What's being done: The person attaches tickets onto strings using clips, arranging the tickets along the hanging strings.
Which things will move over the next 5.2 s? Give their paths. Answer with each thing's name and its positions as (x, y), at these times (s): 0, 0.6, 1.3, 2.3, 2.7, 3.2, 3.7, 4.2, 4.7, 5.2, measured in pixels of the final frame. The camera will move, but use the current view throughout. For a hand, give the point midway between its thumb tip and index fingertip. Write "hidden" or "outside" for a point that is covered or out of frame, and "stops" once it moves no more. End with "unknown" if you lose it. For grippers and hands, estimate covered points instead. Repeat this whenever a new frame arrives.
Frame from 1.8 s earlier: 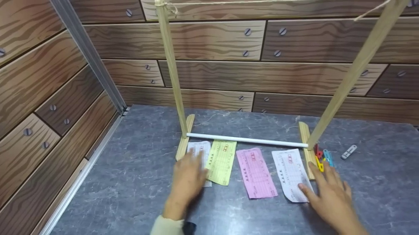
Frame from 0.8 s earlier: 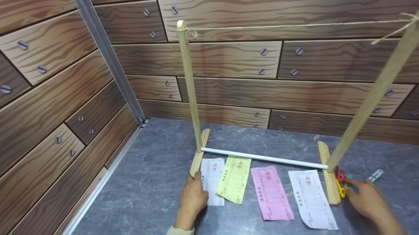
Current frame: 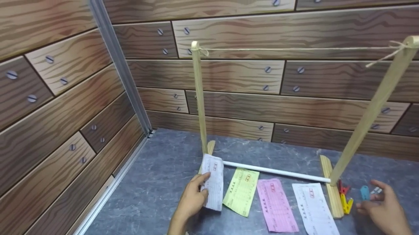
white paper ticket: (213, 182) (213, 174) (213, 166) (217, 149) (223, 137) (222, 108) (224, 80) (224, 79) (223, 79) (231, 83)
blue clothespin: (365, 194) (367, 184) (365, 163) (358, 140) (349, 121) (326, 93) (299, 69) (276, 43) (242, 38) (223, 49)
left hand: (214, 183) (215, 164) (215, 148) (217, 121) (221, 110) (219, 86) (221, 57) stops
right hand: (369, 195) (363, 176) (362, 158) (355, 137) (347, 122) (329, 92) (304, 70) (281, 42) (251, 34) (228, 45)

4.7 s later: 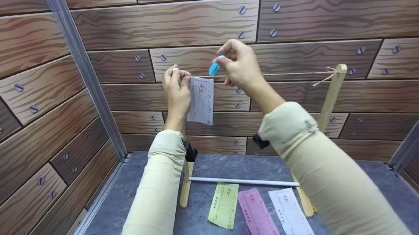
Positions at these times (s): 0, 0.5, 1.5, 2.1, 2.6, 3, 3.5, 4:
blue clothespin: (215, 66) (200, 75) stops
left hand: (197, 81) (197, 83) (191, 86) (185, 114) (192, 144) (206, 167) (220, 189) (224, 196)
right hand: (223, 63) (204, 72) (238, 73) (292, 114) (322, 154) (320, 185) (315, 201) (321, 206)

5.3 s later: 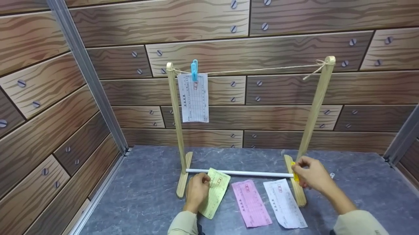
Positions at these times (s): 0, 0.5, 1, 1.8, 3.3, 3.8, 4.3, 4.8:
yellow-green paper ticket: (215, 193) (213, 201) (219, 199) (218, 180) (232, 132) (232, 101) stops
yellow clothespin: (295, 172) (288, 163) (292, 155) (293, 134) (271, 94) (263, 81) (256, 76) (243, 65)
left hand: (215, 183) (211, 188) (216, 182) (222, 155) (228, 113) (228, 82) stops
right hand: (297, 169) (292, 157) (294, 150) (294, 134) (271, 95) (264, 84) (257, 77) (246, 65)

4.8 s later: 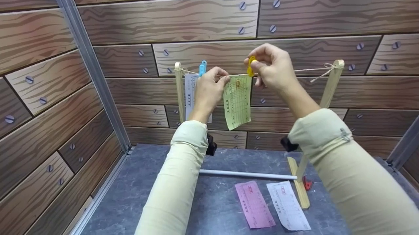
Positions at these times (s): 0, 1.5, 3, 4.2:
yellow clothespin: (251, 67) (235, 73) stops
left hand: (234, 82) (231, 87) (244, 189) (244, 192)
right hand: (255, 67) (261, 72) (313, 182) (313, 185)

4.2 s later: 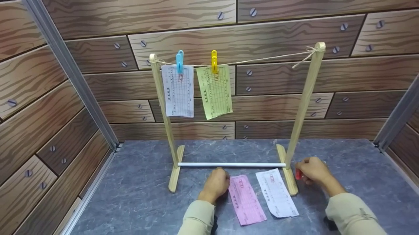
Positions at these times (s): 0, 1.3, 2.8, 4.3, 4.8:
pink paper ticket: (246, 200) (247, 154) (253, 89) (250, 93) (255, 91)
red clothespin: (299, 174) (274, 148) (273, 47) (253, 61) (251, 60)
left hand: (234, 183) (246, 143) (249, 69) (247, 73) (246, 70)
right hand: (301, 171) (277, 143) (278, 47) (257, 61) (275, 52)

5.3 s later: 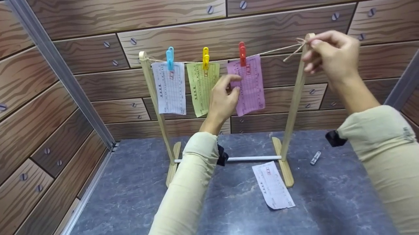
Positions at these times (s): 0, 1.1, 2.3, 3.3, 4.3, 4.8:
white paper ticket: (273, 185) (273, 185) (277, 189) (276, 191) (259, 182) (265, 155)
grey clothespin: (316, 157) (316, 157) (313, 163) (333, 173) (333, 158) (342, 129)
left hand: (245, 87) (244, 106) (263, 180) (259, 174) (263, 159) (267, 130)
right hand: (310, 48) (324, 147) (315, 168) (333, 174) (332, 150) (342, 120)

